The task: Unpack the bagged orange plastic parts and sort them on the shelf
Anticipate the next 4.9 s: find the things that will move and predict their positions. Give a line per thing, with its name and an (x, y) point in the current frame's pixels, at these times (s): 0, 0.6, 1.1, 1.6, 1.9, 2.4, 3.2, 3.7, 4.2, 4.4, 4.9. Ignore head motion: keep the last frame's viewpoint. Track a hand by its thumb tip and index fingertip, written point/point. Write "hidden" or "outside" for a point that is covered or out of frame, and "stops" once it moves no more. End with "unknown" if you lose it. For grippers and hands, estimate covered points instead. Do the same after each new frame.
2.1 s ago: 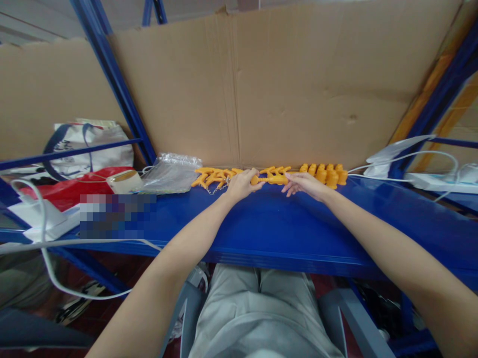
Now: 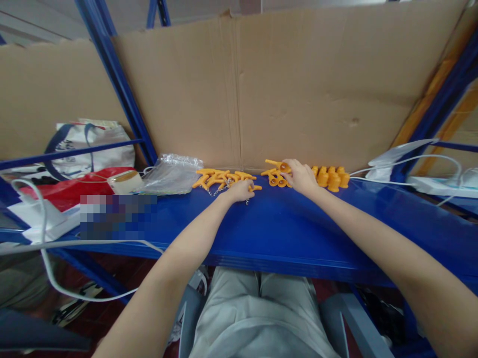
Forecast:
orange plastic corkscrew with sleeve: (281, 166) (265, 175) stops
orange T-handle with metal spiral: (252, 188) (253, 188) (253, 188) (253, 188) (254, 187) (255, 193) (256, 185) (257, 185) (259, 185) (262, 185) (264, 181)
orange bell-shaped plastic sleeve: hidden (304, 179) (306, 181) (308, 182) (311, 185) (312, 188) (292, 189) (294, 183) (289, 185) stops
left hand: (250, 193)/(253, 191) (250, 194)/(253, 193) (248, 190)/(253, 192) (248, 190)/(253, 192) (247, 191)/(253, 191) (256, 193)/(253, 192) (249, 190)/(254, 182) (253, 190)/(257, 181) (255, 190)/(259, 182) (259, 189)/(262, 181) (259, 184)/(263, 175)
right hand: (282, 172)/(279, 164) (266, 180)/(265, 177) (302, 173)/(297, 171) (309, 177)/(308, 176) (311, 180)/(311, 179) (311, 180)/(311, 183) (294, 189)/(289, 182) (292, 187)/(290, 182) (286, 187)/(280, 181) (283, 188)/(277, 180) (282, 186)/(276, 179)

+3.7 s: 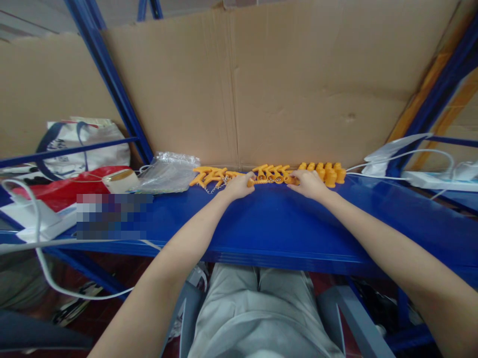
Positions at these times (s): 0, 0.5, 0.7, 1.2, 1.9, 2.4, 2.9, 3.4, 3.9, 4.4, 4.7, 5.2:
orange bell-shaped plastic sleeve: (291, 180) (285, 182) (283, 182) (283, 179) stops
left hand: (251, 187)/(254, 178) (252, 187)/(256, 179) (256, 187)/(259, 178) (256, 182)/(260, 173) stops
right hand: (289, 184)/(287, 179) (283, 184)/(277, 178) (280, 184)/(274, 177) (278, 183)/(273, 176) (281, 184)/(274, 172) (283, 170)/(286, 187) (284, 176)/(282, 189) (284, 182)/(280, 178) (285, 170)/(286, 185) (283, 179)/(283, 179) (283, 175)/(284, 182) (283, 175)/(285, 179)

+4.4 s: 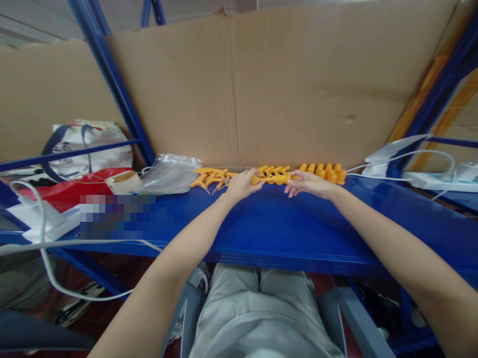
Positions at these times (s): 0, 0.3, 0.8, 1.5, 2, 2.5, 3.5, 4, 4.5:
right hand: (283, 180)/(284, 180) (283, 176)/(284, 183) (283, 176)/(285, 180) (283, 183)/(282, 175) (282, 174)/(283, 183) (282, 170)/(287, 186) (281, 169)/(286, 184) (280, 177)/(281, 178) (283, 172)/(286, 175)

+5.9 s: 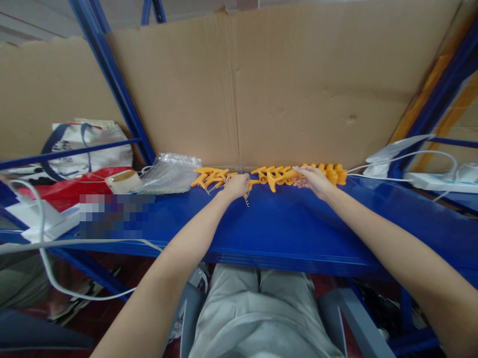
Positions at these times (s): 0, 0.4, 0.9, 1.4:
orange T-handle with metal spiral: (273, 181) (273, 179) (260, 160) (253, 171)
orange bell-shaped plastic sleeve: (290, 175) (290, 174) (272, 161) (260, 177)
left hand: (245, 180)/(248, 183) (243, 190)/(254, 183) stops
right hand: (291, 168)/(293, 172) (290, 164)/(295, 170) (263, 166)/(267, 159) (256, 177)/(251, 174)

